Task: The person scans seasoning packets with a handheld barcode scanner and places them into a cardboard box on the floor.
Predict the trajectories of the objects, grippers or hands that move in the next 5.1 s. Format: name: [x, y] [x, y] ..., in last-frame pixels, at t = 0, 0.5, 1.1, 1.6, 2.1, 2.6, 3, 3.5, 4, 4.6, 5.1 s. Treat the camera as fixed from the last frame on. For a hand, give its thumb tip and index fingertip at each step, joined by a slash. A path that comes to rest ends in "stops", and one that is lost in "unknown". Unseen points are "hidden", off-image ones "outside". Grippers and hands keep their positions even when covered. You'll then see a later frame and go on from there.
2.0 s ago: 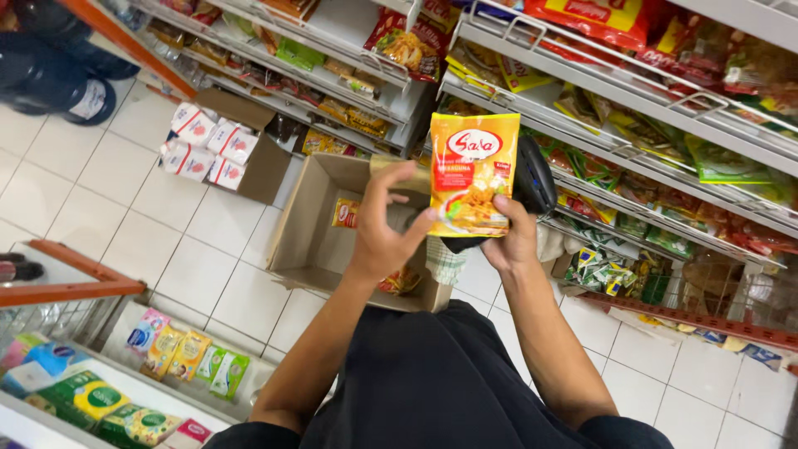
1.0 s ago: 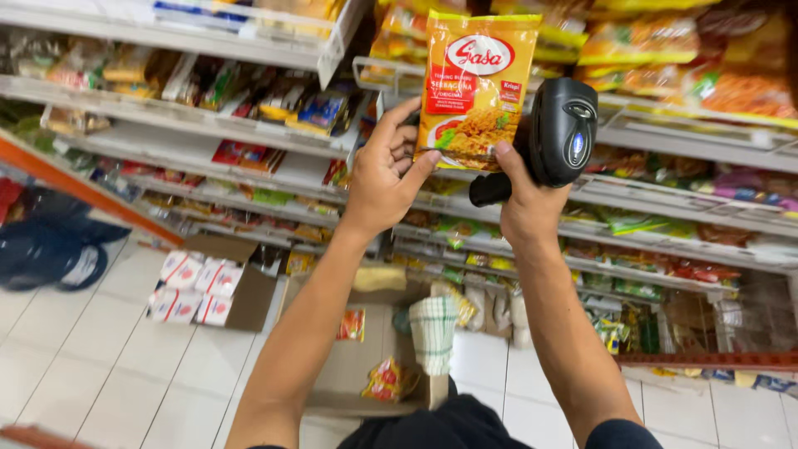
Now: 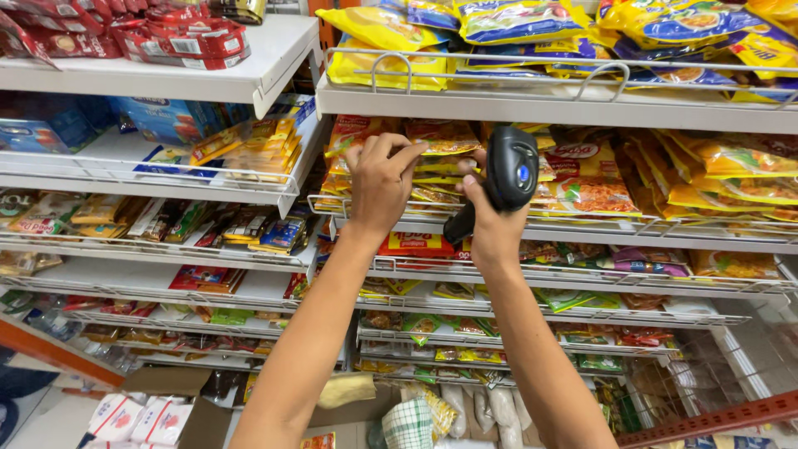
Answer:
black handheld barcode scanner: [511, 167] [495, 188] [398, 357] [376, 410] [370, 435] [359, 430] [370, 429] [379, 408] outside [417, 365] [410, 366]
yellow Sasa seasoning packet: [443, 137] [457, 145] stops
yellow and red Sasa seasoning packet: [319, 442] [319, 442] [319, 442] [319, 442] [319, 442] [339, 425] [336, 415] [337, 428] [332, 429] [375, 399] [359, 395]
left hand: [418, 158]/[426, 146] [422, 173]/[423, 160] [359, 367]/[360, 362] [348, 439]/[346, 427] [354, 429]/[350, 425] [352, 426]/[346, 424] [346, 415]/[341, 417] [334, 447]/[339, 441] [321, 434]/[347, 427] [372, 431]/[350, 389] [373, 434]/[365, 398]
right hand: [467, 183]/[490, 155] [454, 202]/[470, 178] [377, 372]/[379, 359] [360, 430]/[371, 431] outside/[364, 446] [342, 444]/[353, 444] [355, 445]/[366, 444] [359, 426]/[370, 408] outside [396, 396]/[398, 377] [386, 408]/[392, 384]

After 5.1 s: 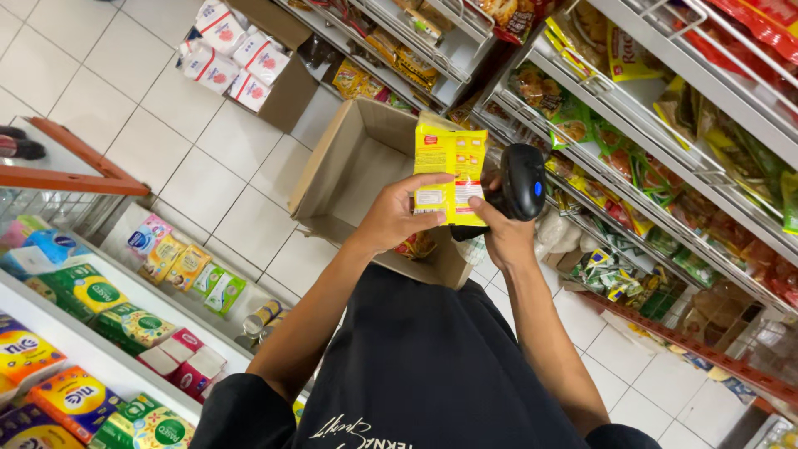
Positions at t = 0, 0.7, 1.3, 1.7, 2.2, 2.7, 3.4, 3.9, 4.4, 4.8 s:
black handheld barcode scanner: [522, 181] [454, 232] [497, 202] [569, 174] [661, 168] [765, 107] outside outside outside outside
yellow and red Sasa seasoning packet: [449, 175] [419, 147] [448, 158] [523, 171] [575, 173] outside outside outside outside outside
left hand: [443, 218]/[452, 181] [429, 196]/[425, 147] [443, 208]/[451, 174] [488, 205]/[481, 169] [523, 166]/[525, 154] [679, 1]/outside outside outside outside outside
right hand: [469, 204]/[489, 187] [432, 259]/[439, 256] [459, 219]/[470, 204] [520, 190]/[536, 152] [588, 167]/[623, 138] [664, 96]/[714, 80] outside outside outside outside

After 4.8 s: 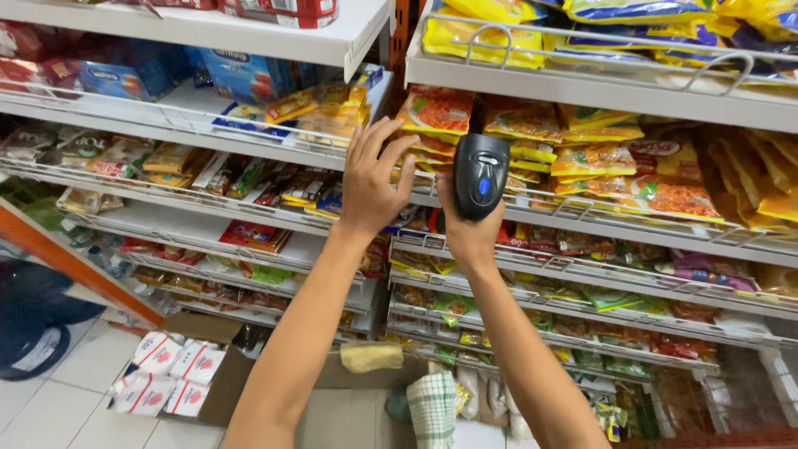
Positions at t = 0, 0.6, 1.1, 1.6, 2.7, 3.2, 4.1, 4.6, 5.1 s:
black handheld barcode scanner: [480, 176] [429, 323] [430, 407] [451, 407] [429, 398] [418, 381] [400, 388] [425, 352] [418, 348]
yellow Sasa seasoning packet: outside outside outside [407, 438] [375, 391] [373, 407] [374, 392] [388, 375] [384, 387]
left hand: [412, 158]/[415, 138] [391, 327]/[393, 322] [384, 422]/[382, 418] [398, 439]/[388, 432] [361, 388]/[359, 393] [347, 397]/[347, 396] [368, 386]/[377, 377] [379, 399]/[375, 371] [378, 416]/[382, 384]
right hand: [439, 182]/[451, 168] [406, 333]/[412, 324] [412, 413]/[419, 404] [429, 406]/[435, 399] [407, 405]/[414, 399] [393, 397]/[401, 378] [381, 407]/[386, 397] [396, 370]/[405, 355] [395, 367]/[401, 357]

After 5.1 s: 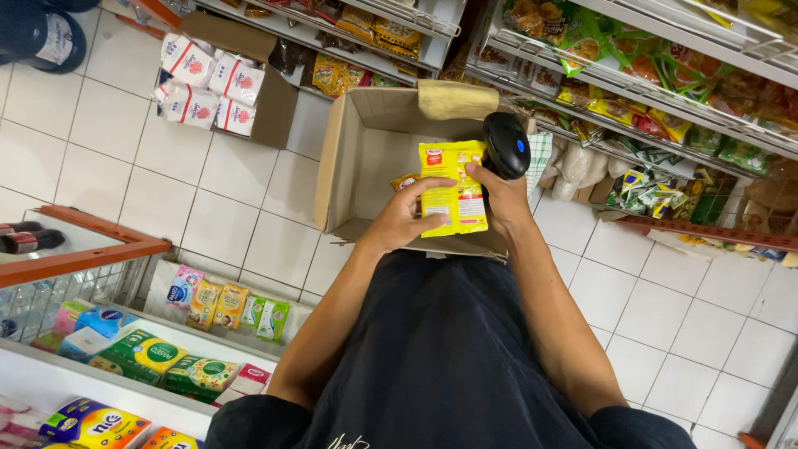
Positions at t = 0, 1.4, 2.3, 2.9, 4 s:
black handheld barcode scanner: [506, 145] [464, 218] [645, 137] [752, 111] outside
yellow Sasa seasoning packet: [453, 188] [416, 138] [554, 157] [649, 99] outside
left hand: [445, 222]/[452, 185] [424, 195]/[425, 136] [538, 154]/[533, 139] [648, 77]/[645, 71] outside
right hand: [469, 166]/[479, 153] [443, 244]/[449, 235] [581, 157]/[603, 128] [664, 123]/[696, 100] outside

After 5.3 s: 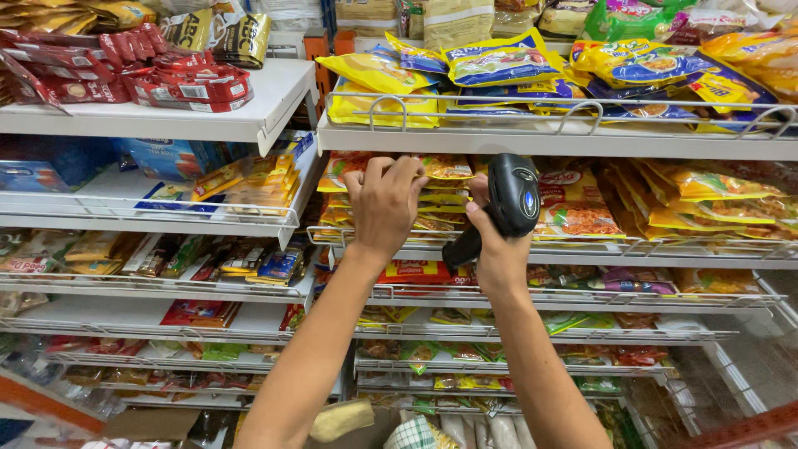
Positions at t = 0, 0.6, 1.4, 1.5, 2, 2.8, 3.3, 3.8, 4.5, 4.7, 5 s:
black handheld barcode scanner: [512, 193] [501, 194] [420, 342] [407, 366] [406, 448] [409, 448] [406, 417] [400, 402] [398, 407] [395, 407] [388, 406]
yellow Sasa seasoning packet: outside outside outside outside outside outside [376, 448] outside outside outside outside
left hand: [425, 179]/[422, 173] [426, 179]/[423, 175] [387, 354]/[387, 349] [373, 379]/[373, 374] outside outside outside outside/[341, 435] [341, 437]/outside [350, 445]/[347, 439] [341, 439]/[341, 437]
right hand: [469, 209]/[485, 180] [461, 208]/[483, 178] [396, 355]/[396, 344] [385, 380]/[386, 368] outside outside [384, 433]/[388, 425] [379, 440]/[381, 417] [372, 439]/[380, 421] [370, 439]/[376, 421] [366, 437]/[368, 424]

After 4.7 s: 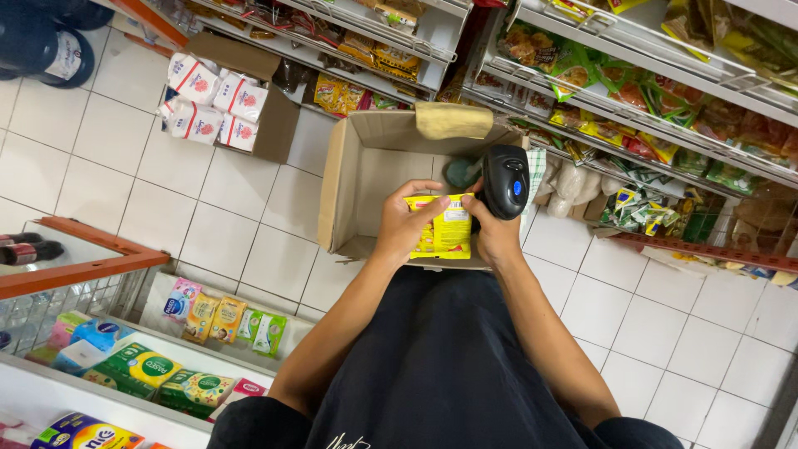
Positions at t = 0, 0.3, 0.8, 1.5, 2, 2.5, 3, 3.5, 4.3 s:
black handheld barcode scanner: [505, 181] [501, 178] [445, 218] [541, 162] [629, 149] [666, 144] outside outside outside
yellow Sasa seasoning packet: [440, 226] [431, 216] [408, 177] [478, 193] [533, 177] [600, 104] outside outside hidden
left hand: [443, 202]/[439, 193] [432, 190]/[431, 188] [397, 165]/[400, 164] [485, 256]/[486, 240] [521, 170]/[519, 162] [591, 74]/[591, 83] outside unknown
right hand: [462, 201]/[476, 187] [462, 199]/[469, 187] [425, 246]/[436, 239] [497, 183]/[510, 173] [556, 174]/[580, 151] [594, 160]/[626, 135] outside outside outside

